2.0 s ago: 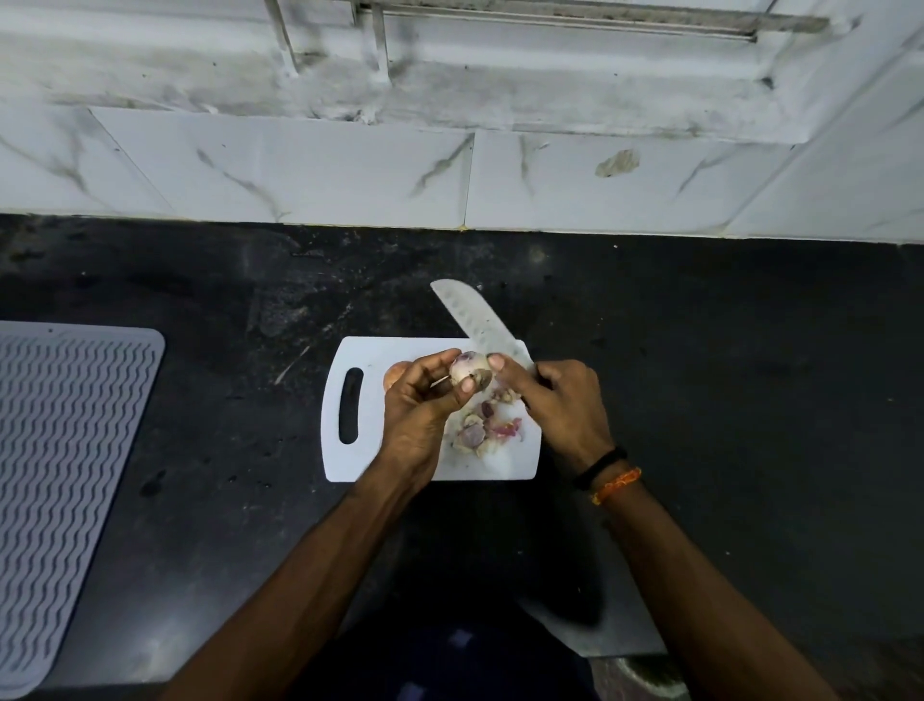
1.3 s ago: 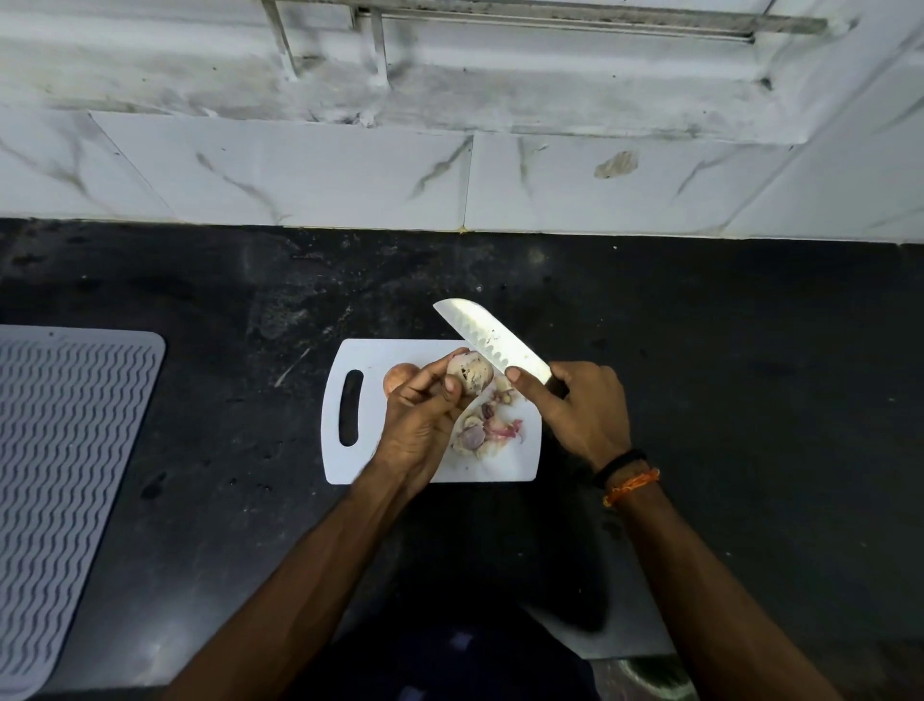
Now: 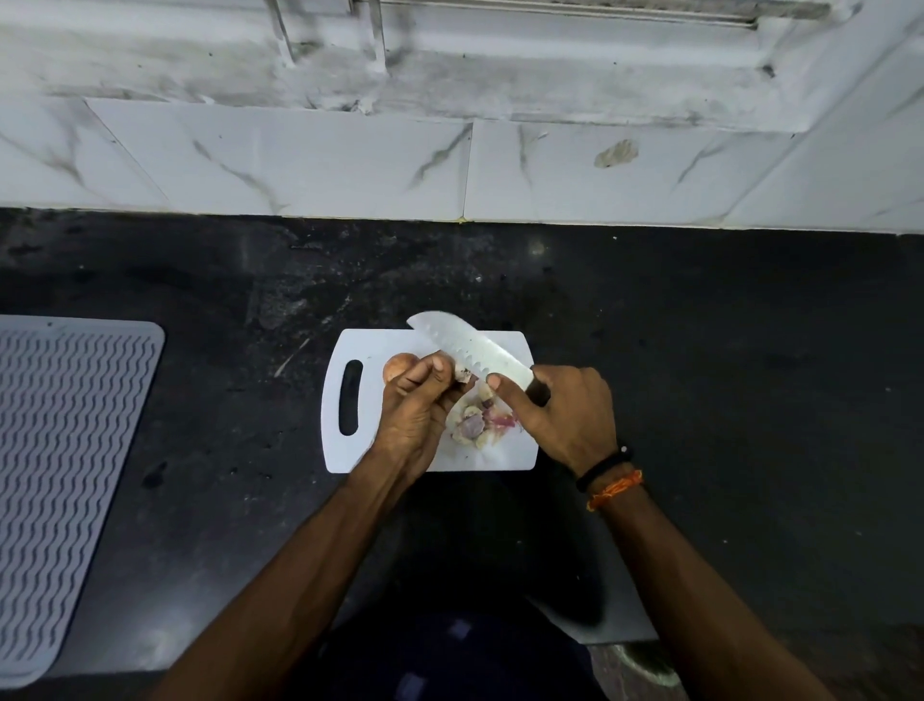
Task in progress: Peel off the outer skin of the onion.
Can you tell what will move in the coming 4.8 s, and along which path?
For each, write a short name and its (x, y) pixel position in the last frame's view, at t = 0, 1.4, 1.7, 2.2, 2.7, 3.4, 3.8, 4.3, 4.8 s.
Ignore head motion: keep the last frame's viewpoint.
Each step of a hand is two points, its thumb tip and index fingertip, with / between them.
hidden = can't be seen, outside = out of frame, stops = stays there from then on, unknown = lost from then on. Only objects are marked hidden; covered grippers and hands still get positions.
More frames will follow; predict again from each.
black-handled kitchen knife: (481, 353) (484, 338) (482, 336) (506, 330) (495, 333) (506, 319) (489, 330) (488, 322) (478, 327)
right hand: (493, 376)/(538, 412) (486, 368)/(529, 406) (481, 359)/(521, 400) (510, 356)/(529, 396) (481, 373)/(529, 394) (507, 342)/(546, 387) (499, 361)/(531, 391) (492, 350)/(534, 386) (491, 353)/(521, 386)

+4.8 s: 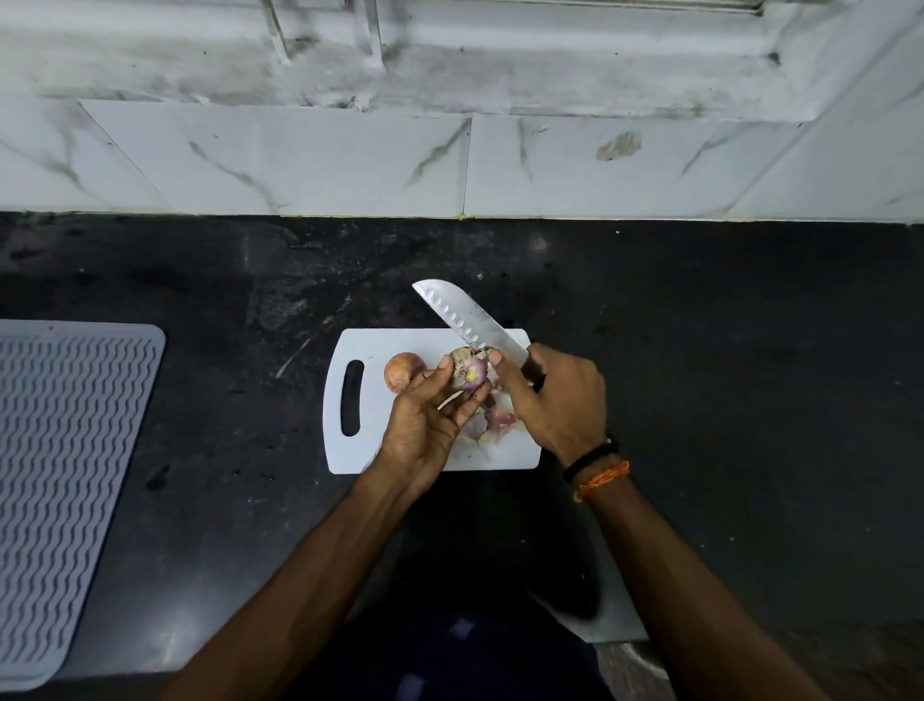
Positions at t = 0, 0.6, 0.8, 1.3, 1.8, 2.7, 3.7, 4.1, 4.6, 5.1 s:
black-handled kitchen knife: (479, 327) (497, 317) (508, 319) (511, 318) (484, 317) (485, 329) (487, 337) (483, 338) (489, 333) (473, 342)
left hand: (455, 366)/(472, 367) (457, 377)/(463, 368) (458, 380)/(464, 369) (460, 381)/(468, 360) (471, 379)/(471, 350) (476, 393)/(467, 361) (474, 394)/(458, 355) (482, 394)/(456, 356) (473, 398)/(475, 352) (469, 398)/(478, 365)
right hand: (492, 352)/(524, 386) (500, 344)/(541, 380) (503, 348)/(533, 373) (501, 376)/(512, 353) (496, 352)/(512, 389) (501, 360)/(517, 392) (495, 366)/(525, 401) (493, 365)/(525, 398) (503, 364)/(533, 396) (496, 368)/(532, 397)

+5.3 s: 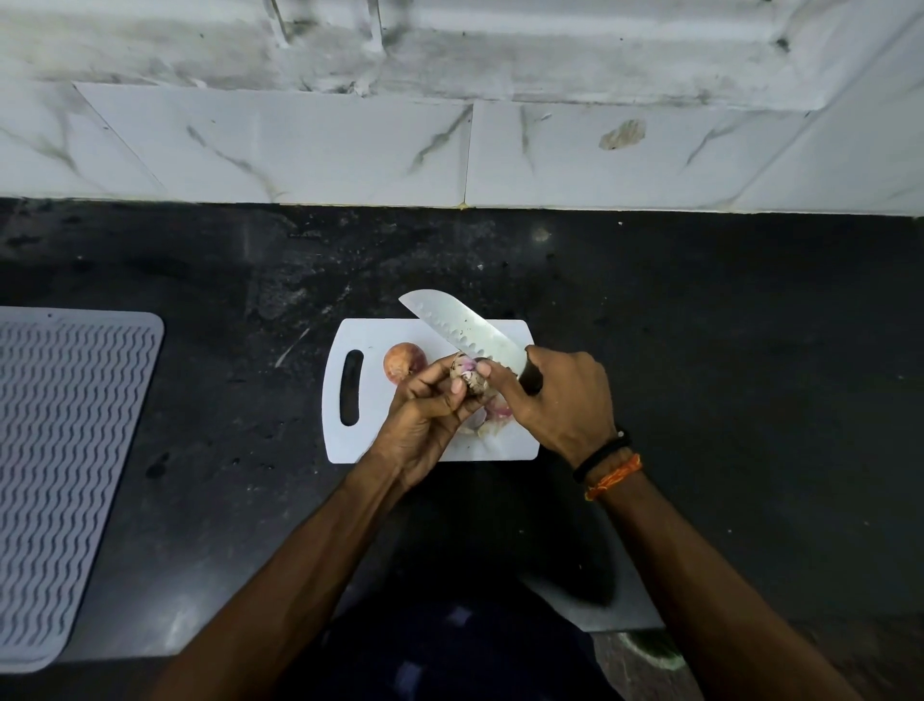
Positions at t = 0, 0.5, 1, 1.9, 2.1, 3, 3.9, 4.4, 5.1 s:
small purple onion: (469, 374) (470, 360) (471, 368) (469, 354) (467, 353) (456, 365) (461, 353) stops
black-handled kitchen knife: (474, 334) (495, 321) (483, 332) (492, 326) (486, 323) (464, 329) (493, 302) (462, 323) (459, 315)
left hand: (467, 387)/(479, 359) (468, 379)/(472, 349) (475, 384)/(480, 355) (474, 378)/(466, 336) (470, 371)/(466, 333) (485, 378)/(457, 353) (474, 372)/(455, 334) (464, 359)/(448, 338) (471, 367)/(445, 346)
right hand: (486, 364)/(533, 392) (498, 352)/(533, 395) (496, 358)/(538, 392) (499, 363)/(533, 389) (496, 357)/(520, 376) (474, 359)/(517, 390) (511, 350)/(509, 354) (502, 339)/(531, 375) (501, 342)/(511, 363)

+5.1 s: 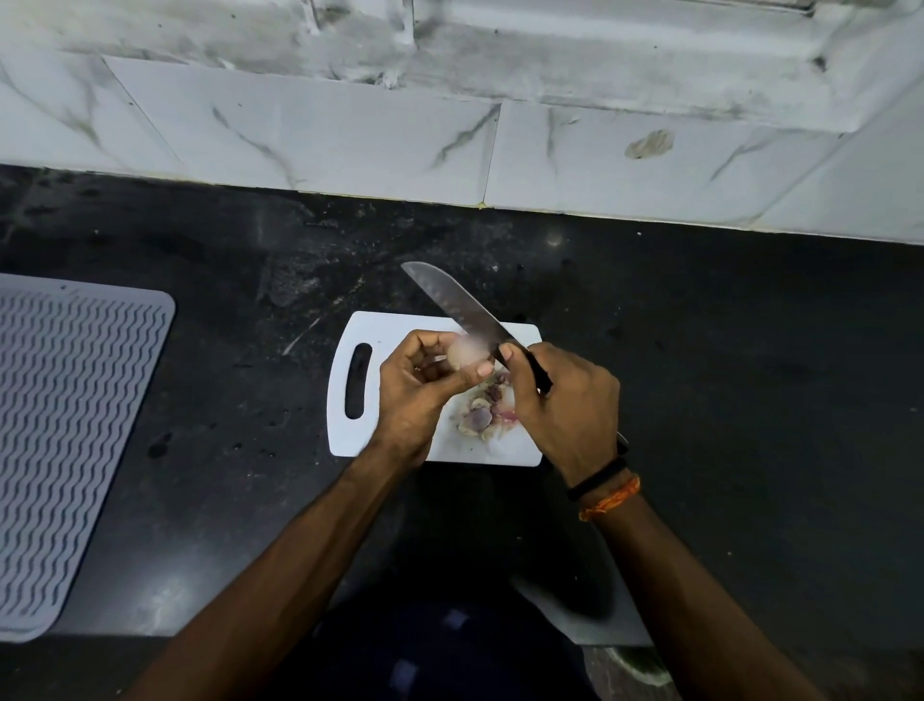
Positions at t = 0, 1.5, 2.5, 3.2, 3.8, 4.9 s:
black-handled kitchen knife: (474, 317) (486, 318) (489, 315) (508, 303) (470, 329) (474, 326)
left hand: (481, 370)/(457, 346) (486, 371)/(467, 337) (488, 375)/(461, 343) (482, 363)/(457, 344) (473, 352)/(462, 340) (477, 356)/(466, 354)
right hand: (515, 347)/(523, 369) (514, 347)/(536, 388) (515, 348)/(538, 395) (508, 342)/(529, 389) (498, 354)/(537, 389) (497, 354)/(528, 391)

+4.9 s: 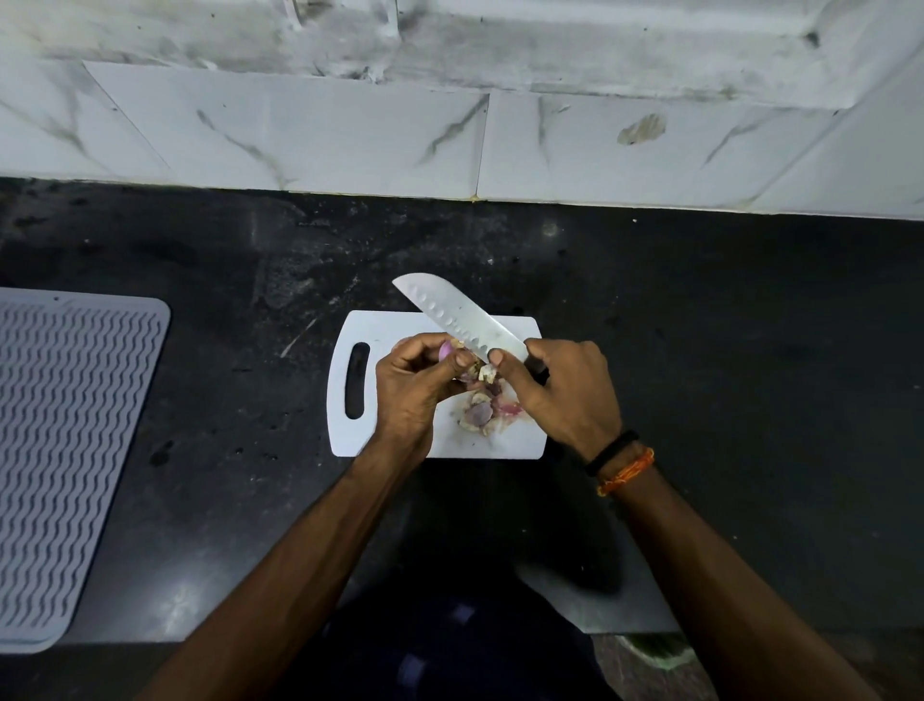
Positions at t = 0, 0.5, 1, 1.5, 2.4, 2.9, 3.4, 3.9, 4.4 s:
small purple onion: (458, 356) (467, 353) (467, 350) (468, 354) (468, 353) (469, 357) (463, 357) (476, 344) (467, 349)
black-handled kitchen knife: (471, 321) (482, 313) (482, 312) (480, 319) (486, 315) (477, 322) (473, 344) (499, 312) (479, 325)
left hand: (475, 352)/(464, 350) (446, 349)/(458, 338) (450, 348)/(458, 326) (455, 347)/(470, 328) (441, 349)/(462, 332) (448, 350)/(467, 342) (456, 348)/(473, 338) (472, 356)/(470, 329) (475, 368)/(457, 330)
right hand: (494, 349)/(527, 384) (501, 342)/(530, 378) (502, 340)/(536, 377) (490, 348)/(541, 383) (498, 343)/(542, 377) (494, 348)/(540, 379) (479, 367)/(537, 395) (508, 351)/(538, 373) (506, 344)/(546, 387)

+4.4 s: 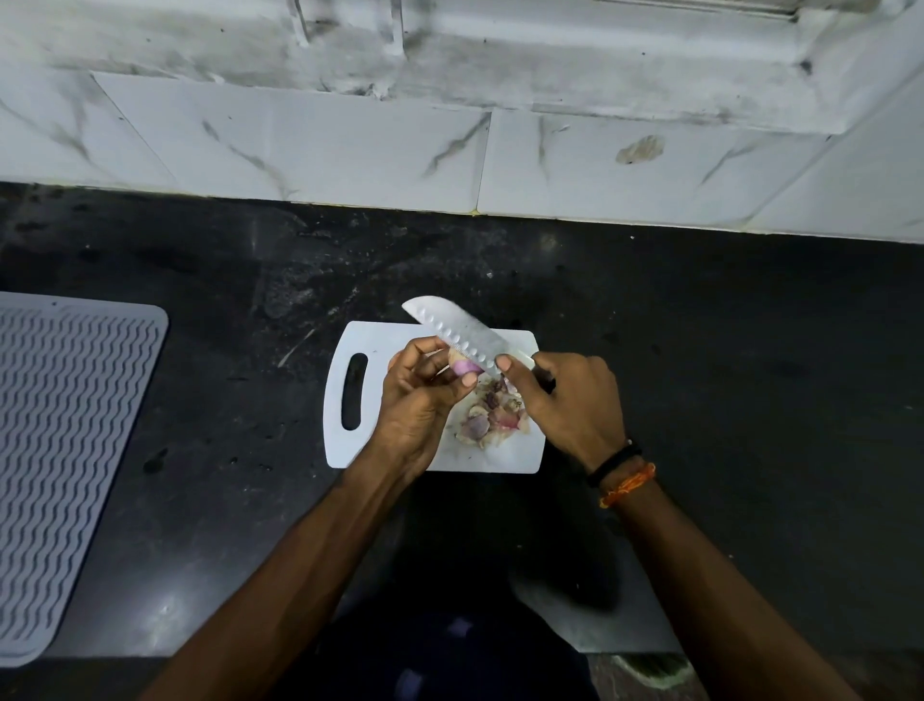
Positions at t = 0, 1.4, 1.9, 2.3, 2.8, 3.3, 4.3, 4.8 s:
black-handled kitchen knife: (478, 340) (488, 320) (484, 324) (488, 316) (487, 321) (481, 331) (477, 338) (491, 330)
left hand: (472, 382)/(455, 344) (477, 396)/(459, 350) (476, 401)/(461, 354) (473, 402)/(459, 356) (475, 400)/(459, 355) (475, 395)/(467, 354) (478, 384)/(473, 362) (474, 378)/(474, 352)
right hand: (504, 359)/(543, 402) (505, 342)/(535, 386) (503, 343)/(535, 391) (506, 343)/(533, 391) (507, 347)/(532, 393) (503, 350)/(534, 395) (485, 365)/(527, 402) (506, 358)/(548, 401)

